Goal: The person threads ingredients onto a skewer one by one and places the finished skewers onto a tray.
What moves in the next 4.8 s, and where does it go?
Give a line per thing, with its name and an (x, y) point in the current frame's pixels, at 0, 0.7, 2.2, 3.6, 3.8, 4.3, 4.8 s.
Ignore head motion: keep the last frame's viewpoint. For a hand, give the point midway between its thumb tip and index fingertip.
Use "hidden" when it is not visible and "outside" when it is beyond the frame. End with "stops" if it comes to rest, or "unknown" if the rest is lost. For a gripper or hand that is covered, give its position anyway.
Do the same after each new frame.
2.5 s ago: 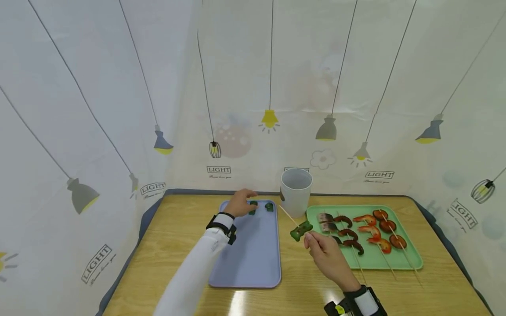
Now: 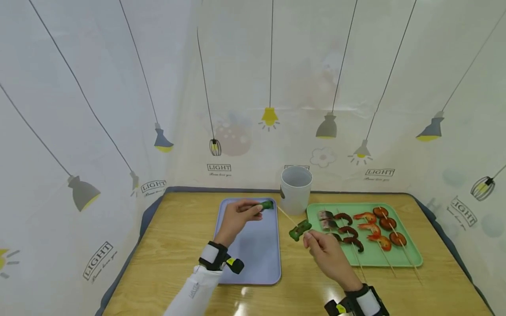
wooden skewer with green pepper: (300, 229) (289, 238) (290, 241) (282, 237) (282, 237) (291, 233) (300, 230)
green pepper piece: (266, 205) (263, 213) (269, 217) (274, 222) (274, 223) (282, 222) (291, 219)
left hand: (261, 203) (259, 210) (267, 217) (272, 224) (271, 226) (274, 220) (270, 200)
right hand: (303, 236) (294, 245) (295, 249) (284, 242) (285, 243) (293, 239) (301, 237)

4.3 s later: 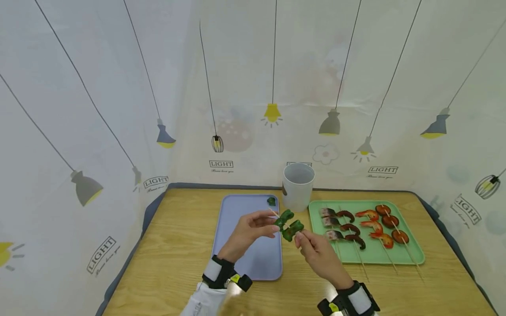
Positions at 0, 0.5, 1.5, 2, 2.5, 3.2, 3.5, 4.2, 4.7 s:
wooden skewer with green pepper: (293, 230) (302, 227) (308, 229) (308, 228) (312, 226) (306, 229) (298, 236) (291, 242) (290, 242)
green pepper piece: (284, 219) (293, 216) (300, 218) (301, 217) (304, 216) (298, 219) (288, 226) (280, 233) (279, 233)
small green pepper piece: (271, 201) (271, 201) (272, 202) (268, 202) (264, 197) (268, 202) (265, 210) (268, 221) (270, 222)
left hand: (276, 217) (272, 197) (271, 200) (270, 202) (268, 197) (267, 199) (263, 207) (266, 217) (270, 220)
right hand: (295, 236) (303, 234) (310, 236) (311, 235) (313, 234) (309, 237) (302, 242) (295, 248) (293, 249)

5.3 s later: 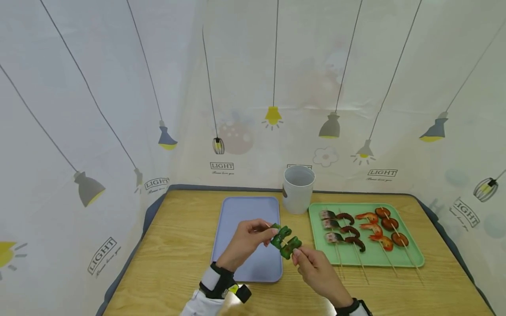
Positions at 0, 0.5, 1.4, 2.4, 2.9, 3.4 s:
wooden skewer with green pepper: (290, 247) (292, 242) (319, 225) (320, 236) stops
green pepper piece: (281, 237) (284, 232) (316, 215) (319, 227) stops
small green pepper piece: (276, 228) (278, 226) (312, 209) (315, 220) stops
left hand: (276, 227) (278, 220) (302, 229) (310, 239) stops
right hand: (292, 252) (293, 247) (316, 231) (319, 242) stops

